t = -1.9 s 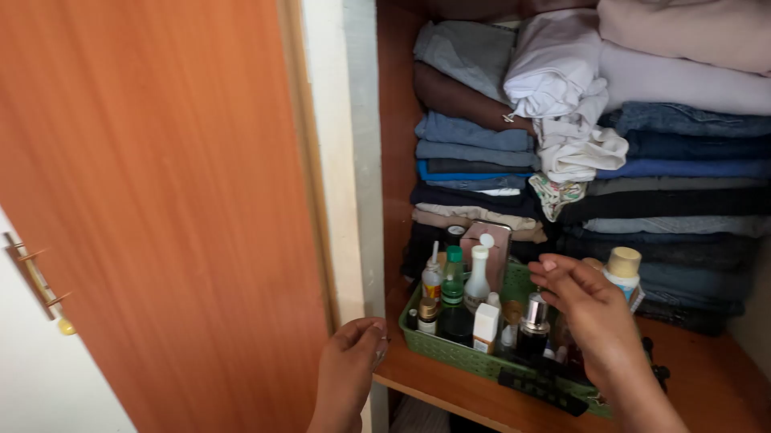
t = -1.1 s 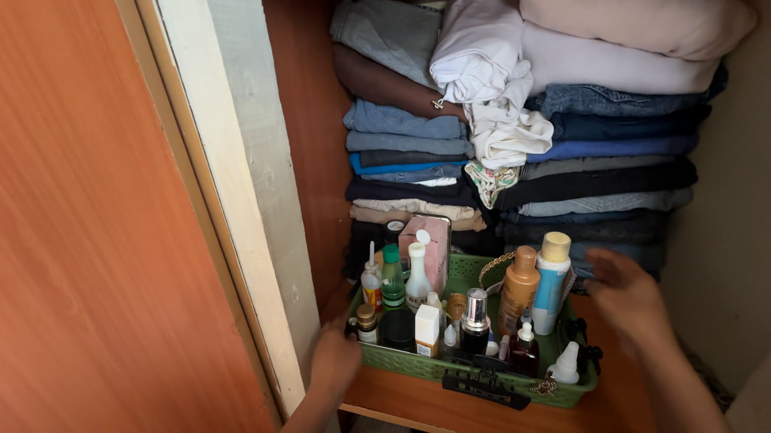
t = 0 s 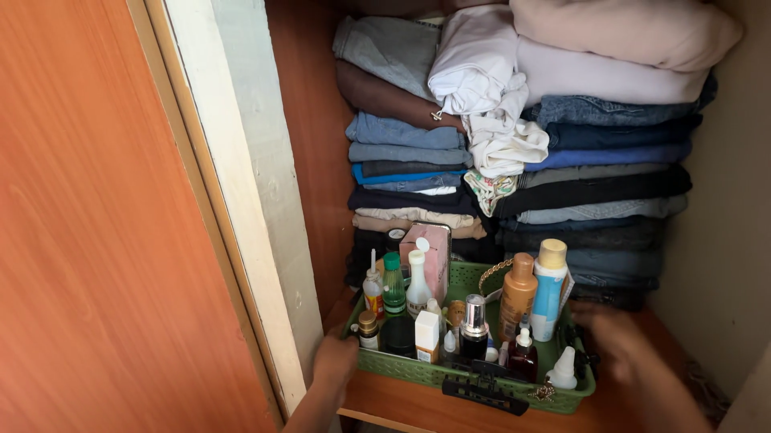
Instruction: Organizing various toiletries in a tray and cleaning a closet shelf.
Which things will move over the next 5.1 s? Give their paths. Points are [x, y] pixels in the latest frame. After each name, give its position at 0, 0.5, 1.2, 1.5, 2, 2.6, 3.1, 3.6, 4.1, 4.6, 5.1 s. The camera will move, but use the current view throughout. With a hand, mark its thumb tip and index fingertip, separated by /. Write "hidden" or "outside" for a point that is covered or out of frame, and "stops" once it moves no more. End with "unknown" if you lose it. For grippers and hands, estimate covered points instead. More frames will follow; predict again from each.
pink Scandal perfume box: [425, 255] [425, 255] [423, 249] [416, 243] [441, 216] outside hidden hidden hidden hidden outside
left hand: [351, 341]/[350, 325] [353, 345]/[348, 325] [355, 336]/[347, 323] [352, 330]/[342, 318] [355, 337]/[345, 321] [197, 398]/[190, 314] outside unknown
right hand: [578, 314]/[574, 305] [601, 267]/[606, 252] [441, 252]/[425, 220] [422, 255]/[424, 221] [452, 208]/[463, 171] [250, 218]/[266, 167] outside outside outside outside outside

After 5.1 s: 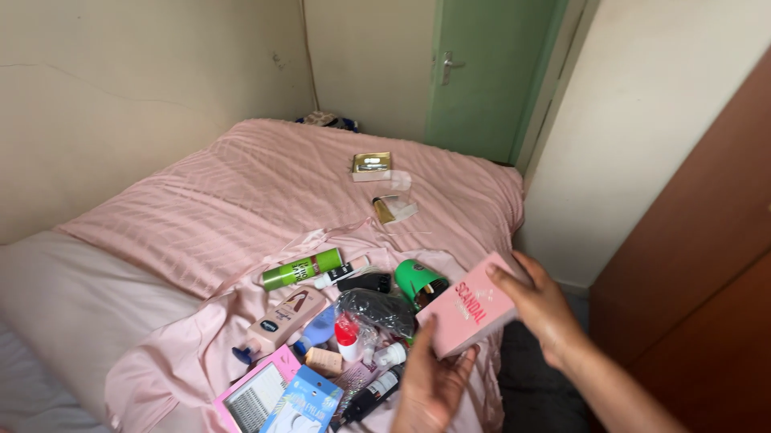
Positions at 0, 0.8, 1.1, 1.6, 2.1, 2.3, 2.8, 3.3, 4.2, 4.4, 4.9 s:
pink Scandal perfume box: [470, 306] [360, 357] [329, 343] [321, 354] [336, 385] stops
left hand: [427, 320]/[446, 320] [360, 346]/[374, 354] [337, 348]/[344, 347] [346, 350]/[349, 352] [518, 284]/[488, 266] [712, 269]/[658, 243] outside unknown
right hand: [493, 273]/[501, 258] [427, 388]/[446, 373] [439, 396]/[450, 388] [449, 390]/[455, 384] [626, 341]/[626, 321] outside unknown

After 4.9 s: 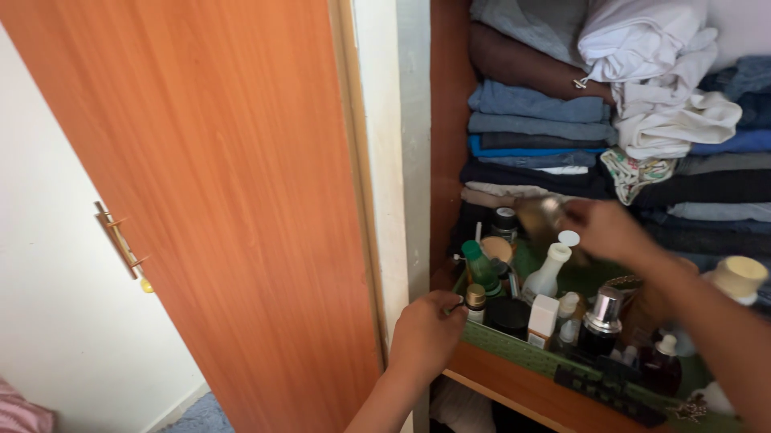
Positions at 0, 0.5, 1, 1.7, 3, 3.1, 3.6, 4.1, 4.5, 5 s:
gold textured case: [548, 225] [586, 162] [119, 348] hidden outside outside outside hidden hidden hidden
left hand: [463, 308]/[455, 301] [470, 292]/[437, 251] [294, 395]/[155, 276] outside outside outside outside [161, 405]/[168, 383] [327, 380]/[331, 357] [464, 359]/[451, 344]
right hand: [559, 225]/[562, 211] [647, 129]/[619, 132] [327, 228]/[315, 236] outside outside outside outside [248, 406]/[255, 388] [474, 370]/[456, 345] outside

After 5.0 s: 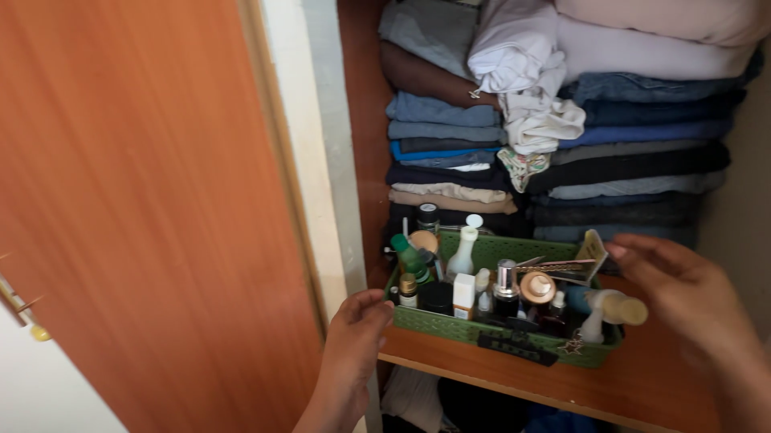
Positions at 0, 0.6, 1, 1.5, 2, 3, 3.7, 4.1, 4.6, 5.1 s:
blue and white deodorant spray can: [596, 302] [597, 289] [576, 261] [577, 231] [446, 260] outside outside outside outside outside
left hand: [389, 300]/[383, 296] [404, 292]/[396, 289] [399, 290]/[393, 286] [403, 288]/[397, 281] [448, 322]/[441, 287] outside outside unknown
right hand: [621, 250]/[615, 243] [604, 309]/[607, 277] [581, 260]/[588, 241] [582, 207]/[585, 188] [479, 208]/[451, 193] outside outside outside outside outside

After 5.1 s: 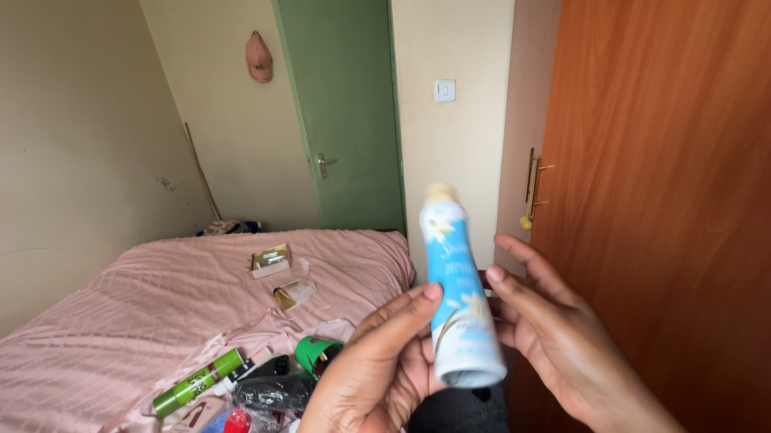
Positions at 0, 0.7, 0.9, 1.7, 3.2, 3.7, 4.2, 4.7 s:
blue and white deodorant spray can: [458, 289] [480, 294] [481, 302] [486, 300] [475, 291] [481, 292] stops
left hand: [431, 294]/[452, 297] [445, 281]/[483, 280] [449, 277]/[495, 277] [452, 260]/[474, 258] [443, 256]/[474, 248] [445, 257]/[485, 255] [450, 261]/[483, 262] [448, 262]/[480, 265]
right hand: [504, 276]/[498, 245] [481, 340]/[481, 263] [489, 342]/[480, 261] [516, 352]/[486, 278] [532, 336]/[496, 262] [535, 319]/[495, 260] [542, 313]/[494, 257] [539, 318]/[500, 265]

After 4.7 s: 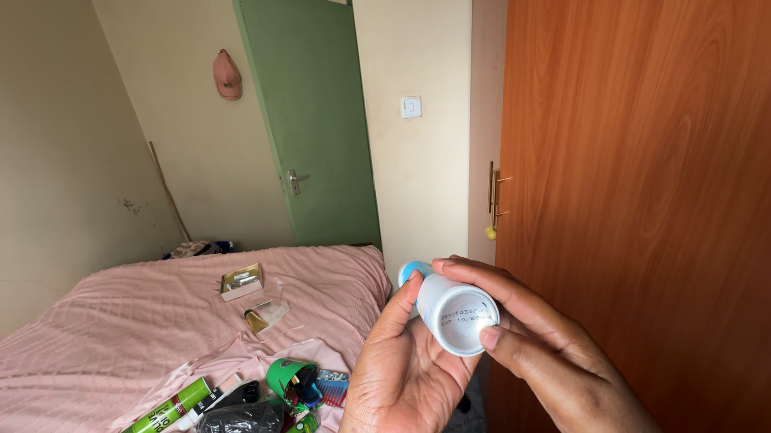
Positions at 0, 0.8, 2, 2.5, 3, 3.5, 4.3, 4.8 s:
blue and white deodorant spray can: [443, 303] [430, 299] [418, 315] [393, 324] [375, 353] outside [180, 304] [180, 304]
left hand: [408, 274]/[440, 277] [405, 277]/[433, 271] [419, 316]/[418, 290] [376, 317]/[386, 301] [348, 347]/[351, 334] [301, 392]/[299, 383] [261, 329]/[258, 322] [323, 311]/[320, 304]
right hand: [491, 327]/[455, 276] [507, 329]/[456, 278] [438, 362]/[425, 324] [411, 362]/[406, 326] [399, 359]/[385, 350] [395, 414]/[383, 420] [332, 301]/[328, 313] [400, 301]/[393, 306]

